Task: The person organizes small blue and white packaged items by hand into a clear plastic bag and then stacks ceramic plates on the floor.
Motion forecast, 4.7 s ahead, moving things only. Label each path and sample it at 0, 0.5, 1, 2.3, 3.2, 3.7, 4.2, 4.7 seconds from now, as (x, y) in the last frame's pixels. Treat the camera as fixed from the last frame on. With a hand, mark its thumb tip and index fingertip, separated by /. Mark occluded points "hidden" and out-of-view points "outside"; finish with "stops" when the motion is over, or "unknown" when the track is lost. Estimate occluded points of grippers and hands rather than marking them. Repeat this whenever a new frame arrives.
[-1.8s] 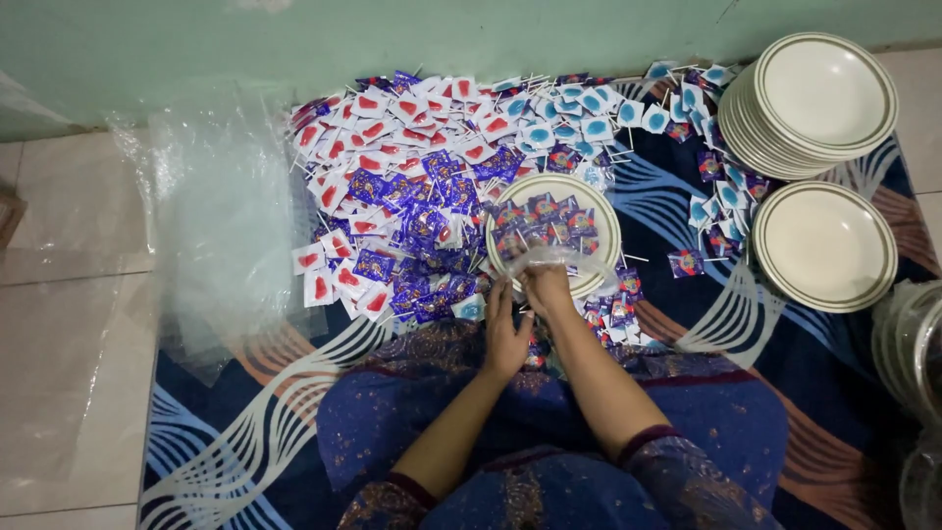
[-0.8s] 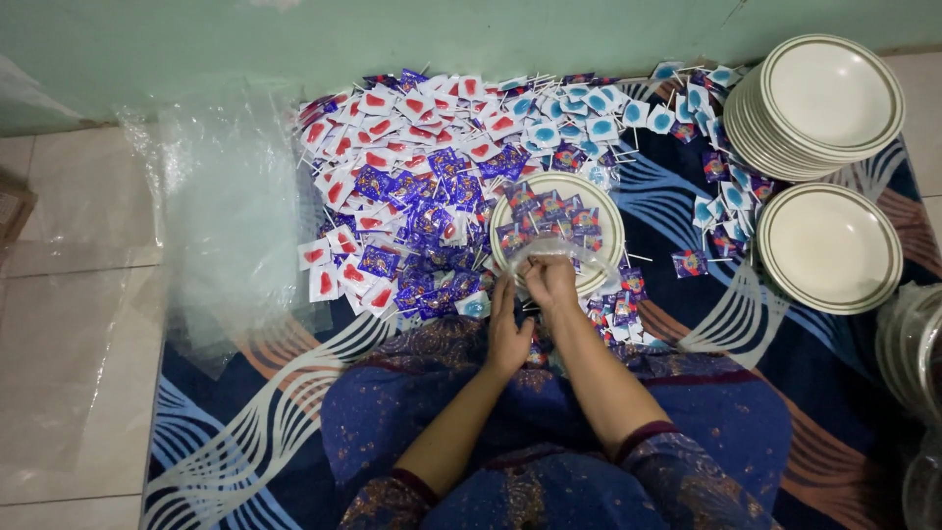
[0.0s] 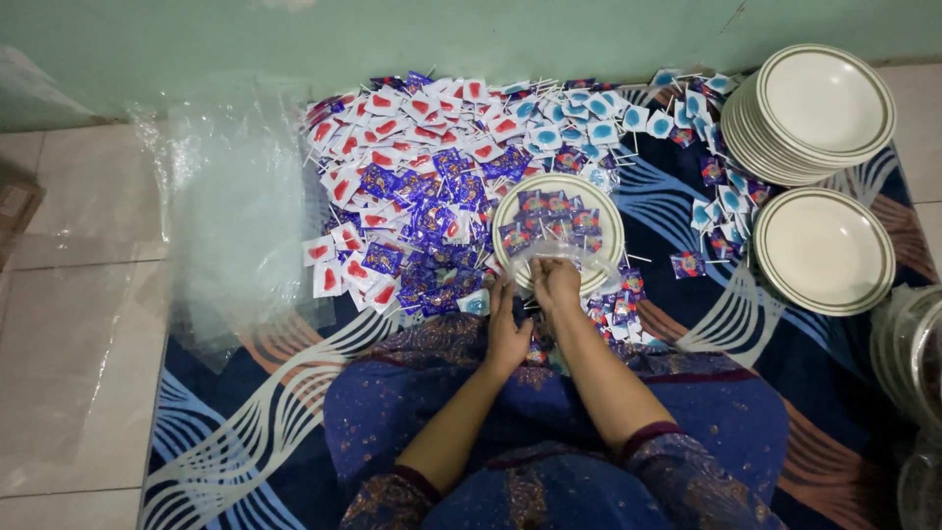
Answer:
purple wrapped lollipop: hidden hidden hidden (559, 277) (538, 260) hidden hidden hidden
purple wrapped lollipop: hidden hidden hidden (520, 328) (514, 298) (483, 299) hidden hidden
left hand: (530, 320)/(515, 280) (521, 318)/(512, 281) (473, 305)/(469, 290) (522, 328)/(513, 312) (508, 306)/(508, 285) (479, 299)/(479, 287) (529, 335)/(541, 310) (530, 329)/(530, 329)
right hand: (547, 259)/(550, 252) (545, 270)/(548, 257) (580, 295)/(577, 276) (587, 306)/(588, 305) (546, 261)/(539, 261) (576, 308)/(576, 302) (591, 311)/(589, 302) (587, 315)/(586, 306)

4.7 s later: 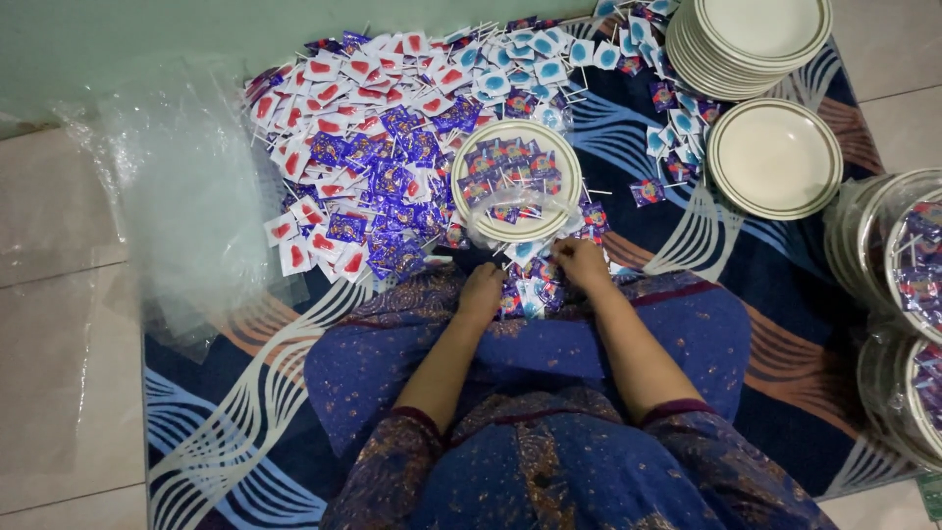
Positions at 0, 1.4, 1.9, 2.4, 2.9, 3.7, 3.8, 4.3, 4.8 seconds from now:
purple wrapped lollipop: hidden (521, 263) (501, 227) (504, 220) (502, 219) (517, 222) (517, 222) hidden hidden
left hand: (504, 277)/(503, 278) (495, 252)/(496, 253) (475, 259)/(473, 250) (487, 255)/(483, 247) (492, 254)/(488, 244) (509, 263)/(511, 251) (507, 263)/(510, 251) (503, 265)/(506, 252) (508, 276)/(512, 266)
right hand: (556, 255)/(554, 247) (544, 293)/(541, 290) (531, 226)/(532, 220) (520, 199)/(523, 199) (529, 213)/(530, 210) (510, 251)/(510, 249) (514, 252)/(514, 251) (542, 239)/(543, 237) (539, 211)/(538, 207)

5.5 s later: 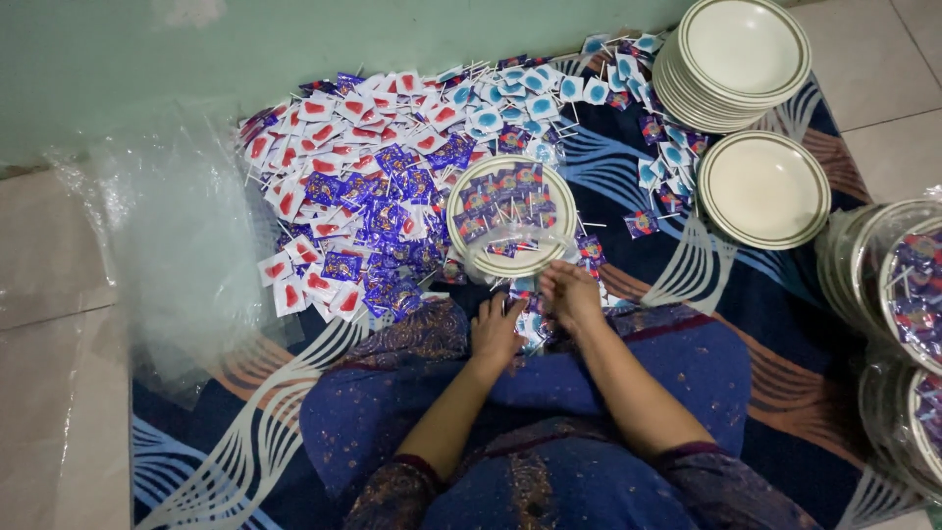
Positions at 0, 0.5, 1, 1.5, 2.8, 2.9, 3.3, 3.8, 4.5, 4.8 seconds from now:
blue and white wrapped lollipop: hidden (512, 299) (508, 288) (509, 305) (474, 287) (477, 287) (488, 288) (492, 286) (486, 275) (490, 278)
purple wrapped lollipop: hidden hidden hidden hidden (520, 250) (510, 242) (506, 240) (505, 234) hidden hidden
left hand: (522, 339)/(523, 303) (500, 311)/(498, 307) (491, 300)/(481, 284) (525, 316)/(505, 285) (487, 289)/(485, 286) (487, 290)/(486, 286) (499, 289)/(497, 287) (503, 286)/(505, 283) (495, 281)/(496, 273) (502, 281)/(505, 270)
right hand: (553, 274)/(551, 261) (546, 308)/(544, 292) (562, 280)/(566, 287) (520, 307)/(514, 291) (533, 276)/(535, 273) (525, 263)/(527, 260) (517, 242)/(518, 240) (517, 241)/(517, 240) (518, 263)/(513, 259) (521, 318)/(516, 314)

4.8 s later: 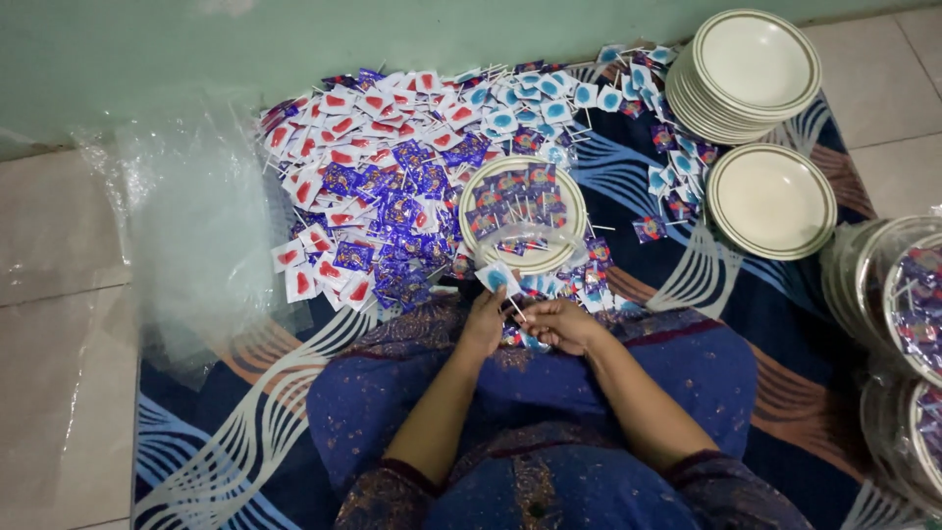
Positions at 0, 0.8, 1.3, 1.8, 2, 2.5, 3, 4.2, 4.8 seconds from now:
purple wrapped lollipop: hidden hidden hidden hidden hidden hidden hidden (559, 274) (511, 304)
left hand: (508, 281)/(511, 271) (495, 288)/(498, 280) (501, 287)/(505, 277) (502, 287)/(505, 277) (502, 290)/(505, 280) (504, 294)/(500, 284) (521, 347)/(526, 303) (490, 293)/(490, 289) (492, 290)/(494, 287)
right hand: (525, 319)/(520, 314) (548, 259)/(548, 256) (550, 243)/(550, 241) (553, 240)/(551, 237) (547, 229)/(544, 230) (552, 266)/(553, 256) (549, 298)/(558, 272) (566, 292)/(573, 285) (539, 317)/(533, 308)

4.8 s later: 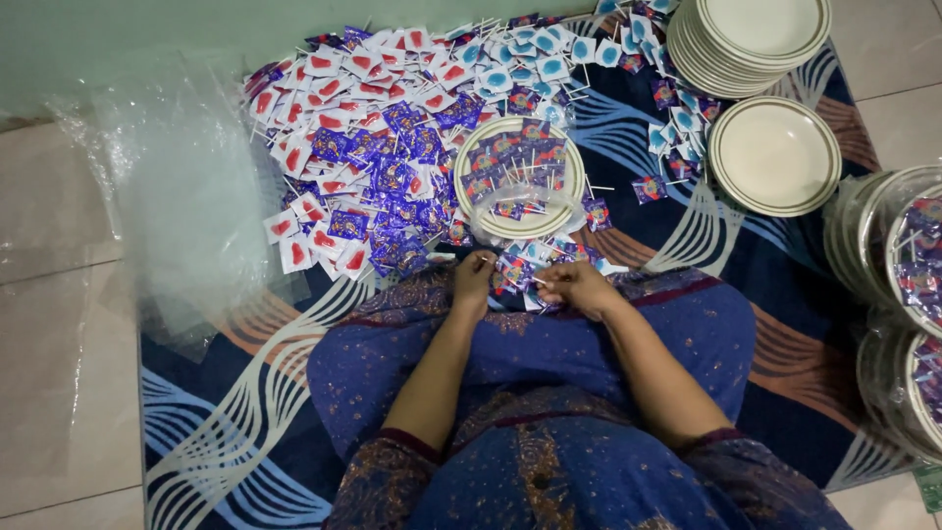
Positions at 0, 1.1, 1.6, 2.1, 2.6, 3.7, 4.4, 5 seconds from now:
purple wrapped lollipop: (514, 272) (554, 206) (558, 199) hidden hidden hidden hidden hidden
purple wrapped lollipop: hidden hidden hidden hidden hidden hidden (530, 247) (503, 249)
left hand: (493, 259)/(496, 256) (488, 259)/(490, 258) (493, 259)/(493, 257) (495, 257)/(493, 254) (524, 276)/(522, 267) (499, 260)/(496, 254) (500, 259)/(499, 260) (498, 255)/(490, 257)
right hand: (543, 285)/(537, 276) (556, 218)/(555, 222) (564, 212)/(558, 227) (548, 254)/(555, 253) (520, 254)/(518, 246) (546, 212)/(548, 214) (526, 254)/(531, 252) (521, 287)/(521, 278)

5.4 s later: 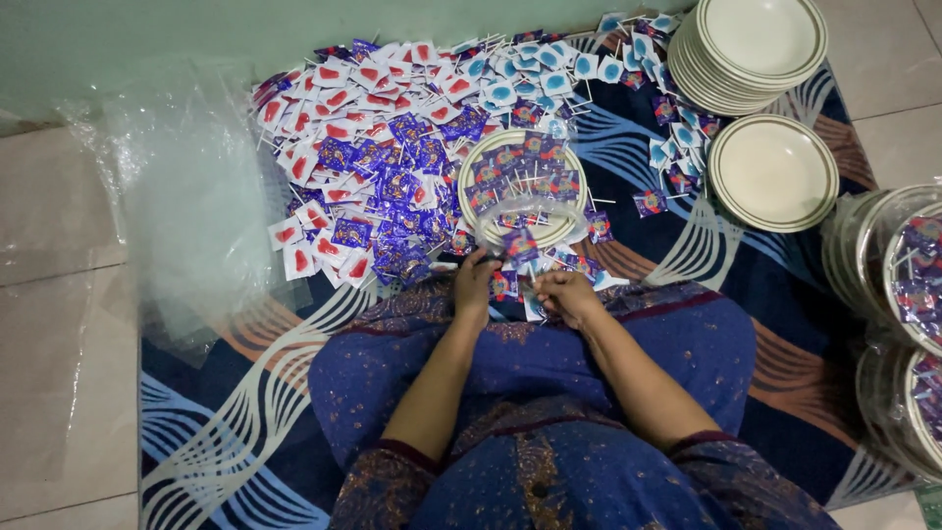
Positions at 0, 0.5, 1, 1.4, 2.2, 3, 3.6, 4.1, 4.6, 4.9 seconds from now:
purple wrapped lollipop: (518, 246) (527, 221) (528, 221) hidden hidden hidden hidden hidden hidden hidden
purple wrapped lollipop: hidden hidden (507, 274) (528, 265) (517, 245) (507, 217) hidden hidden hidden hidden
left hand: (493, 262)/(484, 249) (503, 291)/(498, 255) (505, 286)/(494, 252) (517, 277)/(511, 265) (518, 252)/(510, 250) (503, 258)/(484, 229) (521, 303)/(514, 267) (510, 299)/(516, 290) (492, 289)/(492, 290) (517, 292)/(514, 289)
right hand: (537, 287)/(536, 281) (532, 231)/(533, 232) (525, 229)/(525, 235) (537, 263)/(537, 255) (529, 289)/(529, 281) (518, 225)/(522, 228) (565, 261)/(565, 253) (540, 285)/(524, 282) (548, 297)/(545, 287) (540, 288)/(534, 272)

